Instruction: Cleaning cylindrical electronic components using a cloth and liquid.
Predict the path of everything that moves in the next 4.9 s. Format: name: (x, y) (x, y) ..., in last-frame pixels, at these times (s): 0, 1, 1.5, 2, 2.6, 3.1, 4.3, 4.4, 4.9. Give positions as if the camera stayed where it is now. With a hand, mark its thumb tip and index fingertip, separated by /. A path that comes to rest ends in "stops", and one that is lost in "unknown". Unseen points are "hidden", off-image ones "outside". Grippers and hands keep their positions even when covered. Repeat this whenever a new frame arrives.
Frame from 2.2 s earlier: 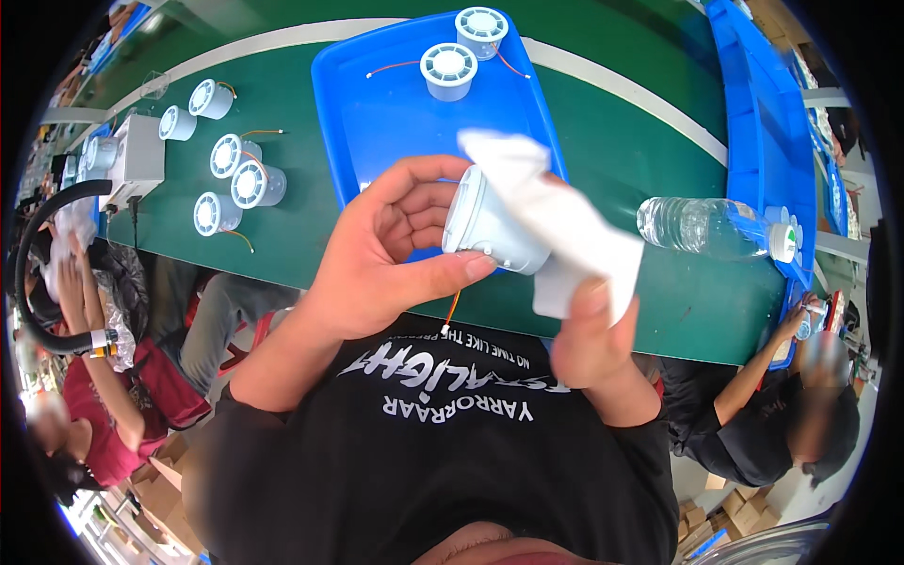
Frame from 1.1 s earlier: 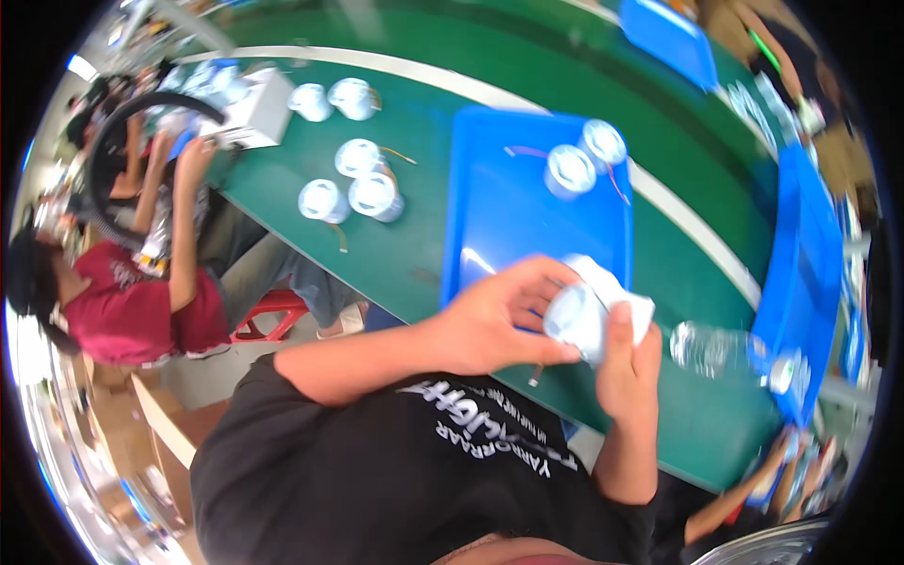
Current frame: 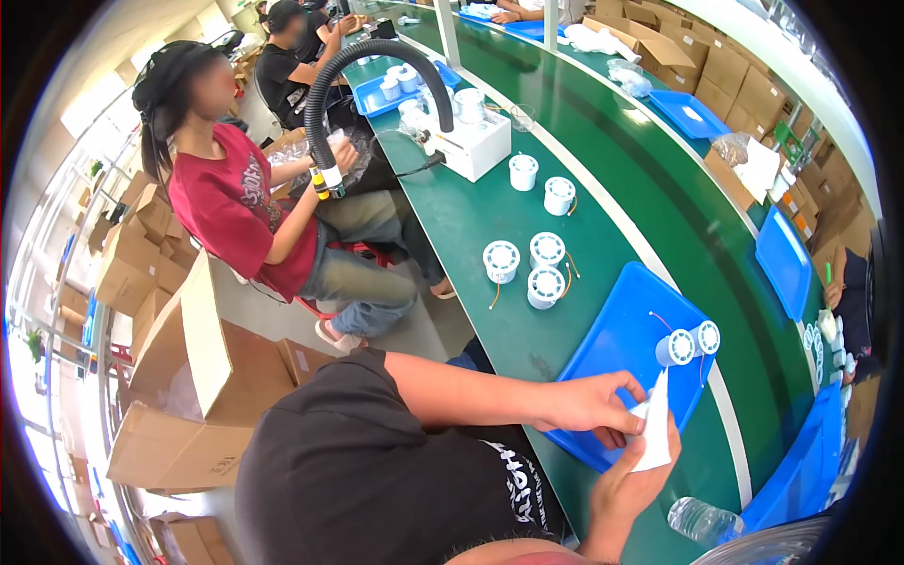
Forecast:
white cleaning cloth: (653, 431) (660, 476) (665, 483) (654, 489) (670, 494) (658, 480) (666, 479) (675, 483) (666, 478)
white cylindrical component with wire: (640, 422) (626, 454) (643, 457) (635, 456) (648, 465) (644, 457) (650, 453) (662, 448) (658, 430)
left hand: (644, 423)/(642, 404) (598, 455)/(626, 448) (622, 469)/(661, 434) (615, 466)/(662, 417) (632, 480)/(683, 414) (612, 453)/(668, 446) (620, 455)/(677, 418) (627, 459)/(677, 411) (615, 421)/(662, 406)
right hand: (642, 437)/(661, 410) (701, 494)/(669, 450) (651, 482)/(653, 475) (628, 488)/(642, 477) (660, 491)/(665, 474) (668, 477)/(655, 458) (691, 469)/(677, 450) (706, 480)/(701, 454) (699, 511)/(691, 453)

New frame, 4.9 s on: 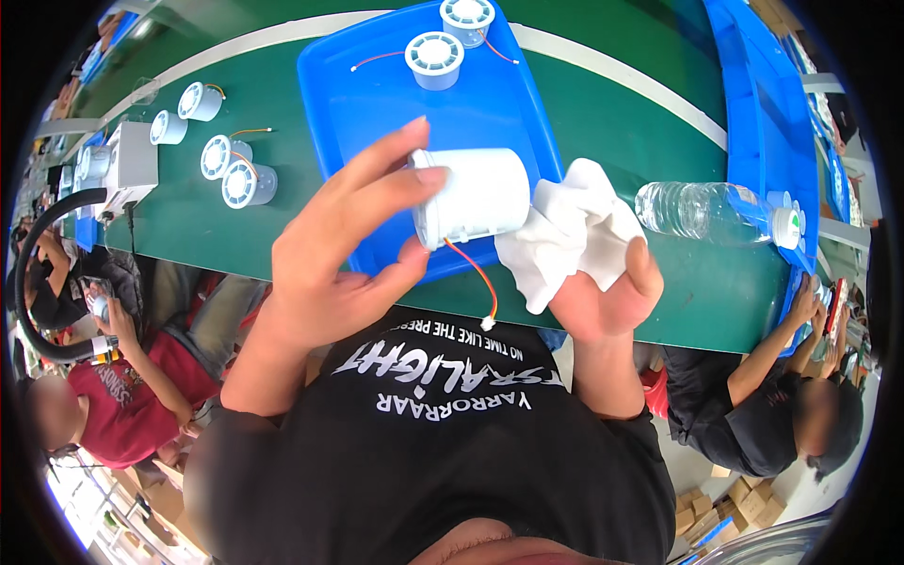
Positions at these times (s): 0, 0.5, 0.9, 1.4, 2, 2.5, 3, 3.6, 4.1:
white cleaning cloth: (568, 233) (591, 199) (509, 205) (561, 221) (562, 245) (576, 210) (443, 214) (485, 193) (490, 175)
white cylindrical component with wire: (472, 196) (464, 211) (163, 203) (186, 222) stops
white cylindrical component with wire: (434, 61) (434, 61) (434, 61) (434, 61) (437, 123) (476, 208) (439, 238) hidden hidden
left hand: (414, 235)/(428, 171) (418, 242)/(396, 141) (164, 234)/(140, 186) (207, 141)/(182, 109) (441, 118)/(444, 87) (469, 250)/(460, 171) (451, 276)/(429, 188) (450, 256)/(441, 172) (463, 231)/(453, 160)
right hand: (668, 244)/(576, 170) (562, 253)/(541, 182) (570, 174)/(521, 157) (617, 202)/(556, 176) (618, 222)/(566, 198) (573, 269)/(519, 207) (454, 275)/(453, 195) (456, 256)/(479, 192) (460, 239)/(478, 182)

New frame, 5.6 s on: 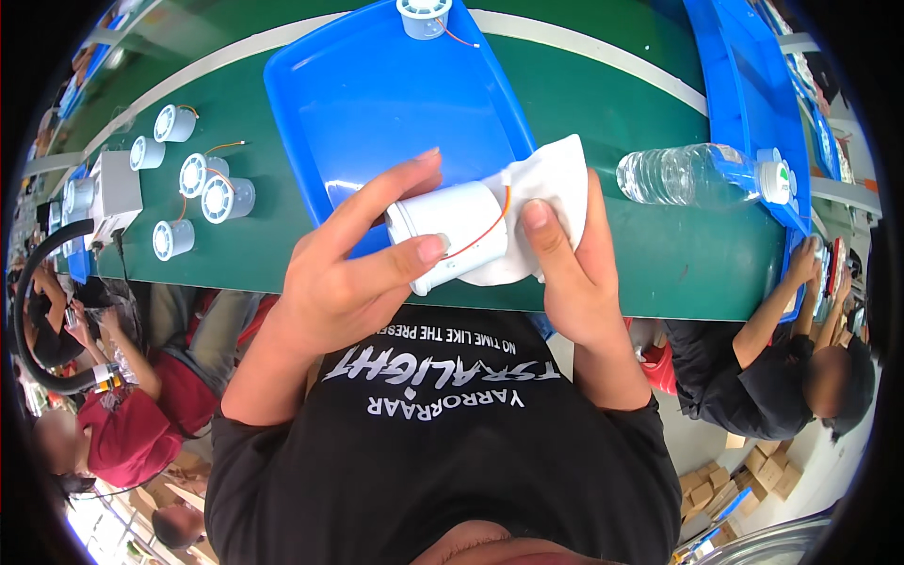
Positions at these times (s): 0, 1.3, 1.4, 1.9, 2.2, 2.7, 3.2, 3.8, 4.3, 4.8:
white cleaning cloth: (548, 198) (525, 234) (517, 235) (517, 228) (565, 214) (557, 206) (498, 198) (527, 210) (484, 252) (568, 197)
white cylindrical component with wire: (449, 234) (478, 226) (470, 216) (477, 214) (499, 206) (478, 215) (431, 215) (177, 231) stops
white cylindrical component with wire: (424, 14) (424, 14) (424, 14) (424, 14) (424, 14) (424, 14) (424, 14) (424, 14) (437, 9) (461, 102)
left hand: (431, 253)/(450, 235) (424, 273)/(451, 187) (416, 262)/(446, 178) (433, 260)/(465, 174) (464, 260)/(453, 151) (430, 249)/(454, 176) (402, 250)/(372, 156) (178, 242)/(157, 208) (462, 25)/outside (470, 134)/(441, 62)
right hand: (560, 195)/(526, 171) (529, 223)/(494, 211) (524, 205)/(487, 203) (530, 189)/(496, 202) (533, 244)/(528, 210) (587, 156)/(532, 144) (479, 255)/(467, 168) (588, 169)/(526, 153) (550, 212)/(493, 201) (643, 180)/(584, 147)

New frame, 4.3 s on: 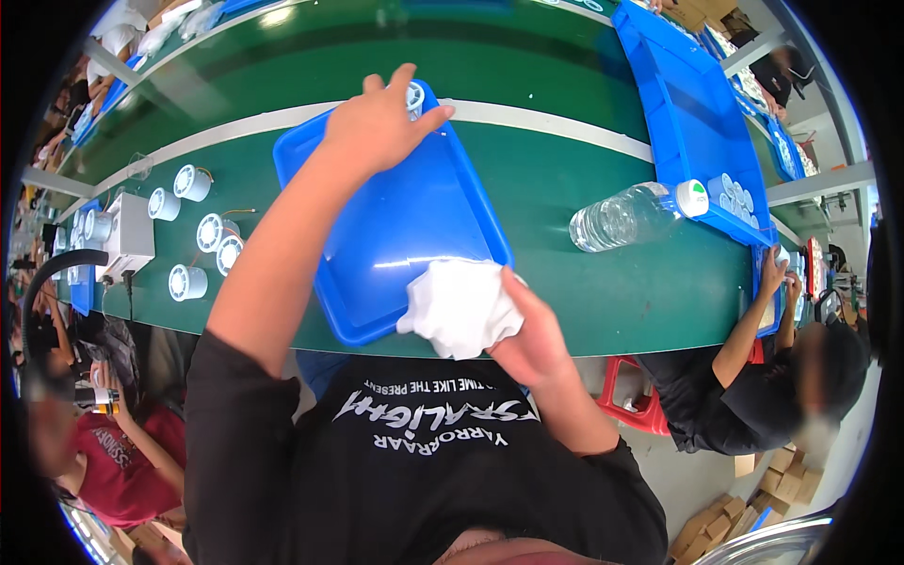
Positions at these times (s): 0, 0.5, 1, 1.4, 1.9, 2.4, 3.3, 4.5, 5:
white cleaning cloth: (458, 307) (524, 254) (432, 267) (475, 224) (468, 246) (427, 240) (486, 291) (514, 287) (528, 251)
white cylindrical component with wire: (412, 100) (432, 182) (400, 261) (442, 262) (437, 267) (410, 253) (424, 270) (455, 259) (440, 263)
left hand: (432, 115)/(404, 70) (438, 208)/(415, 149) (423, 298)/(396, 230) (448, 305)/(426, 223) (424, 283)/(418, 212) (423, 287)/(398, 217) (413, 298)/(416, 281) (428, 306)/(412, 213) (425, 313)/(398, 219)
right hand: (510, 268)/(462, 263) (586, 228)/(535, 210) (416, 306)/(413, 244) (458, 228)/(438, 236) (453, 229)/(430, 243) (416, 275)/(412, 229) (518, 241)/(454, 245) (474, 298)/(483, 262) (508, 264)/(508, 237)

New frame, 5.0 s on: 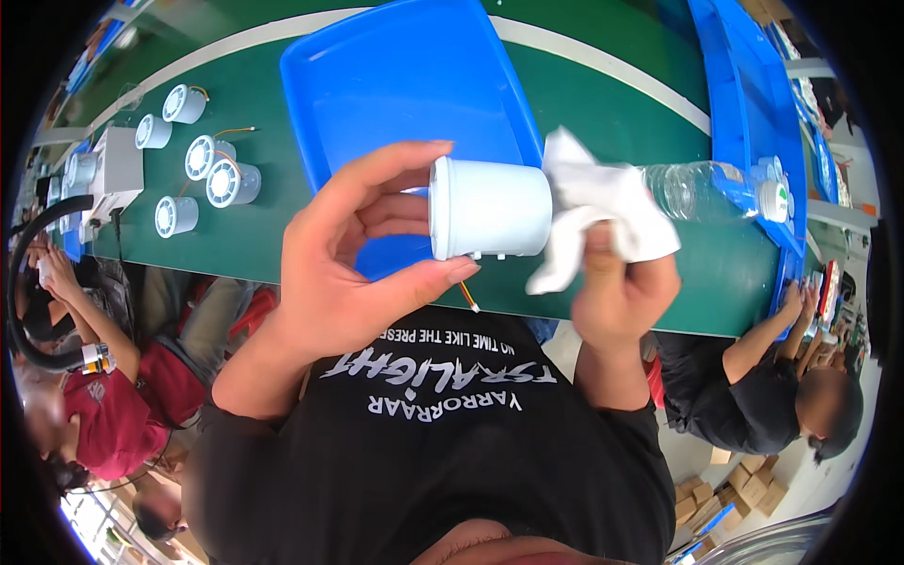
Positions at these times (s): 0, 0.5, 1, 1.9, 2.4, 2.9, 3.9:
white cleaning cloth: (600, 215) (572, 260) (588, 258) (566, 221) (529, 243) (577, 252) (623, 234)
white cylindrical component with wire: (490, 209) (504, 222) (515, 210) (509, 203) (482, 195) (503, 200) (489, 199)
left hand: (463, 270)/(442, 145) (472, 280)/(458, 157) (472, 279)/(468, 150) (476, 231)/(463, 153) (470, 208)/(460, 178) (469, 245)/(450, 150) (466, 239)/(435, 157)
right hand: (574, 225)/(578, 190) (530, 263)/(530, 219) (538, 250)/(550, 213) (555, 231)/(536, 187) (480, 293)/(508, 245) (537, 265)/(548, 222) (679, 269)/(640, 213)

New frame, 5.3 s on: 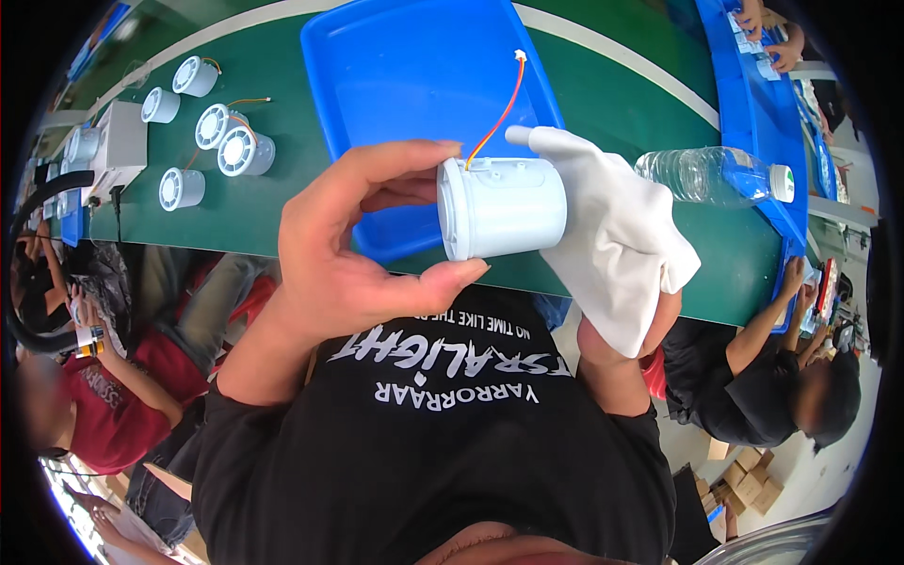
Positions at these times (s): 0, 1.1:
white cleaning cloth: (619, 237) (566, 277)
white cylindrical component with wire: (501, 208) (132, 184)
left hand: (461, 271)/(440, 144) (137, 191)/(112, 178)
right hand: (651, 237)/(594, 155) (628, 269)/(582, 225)

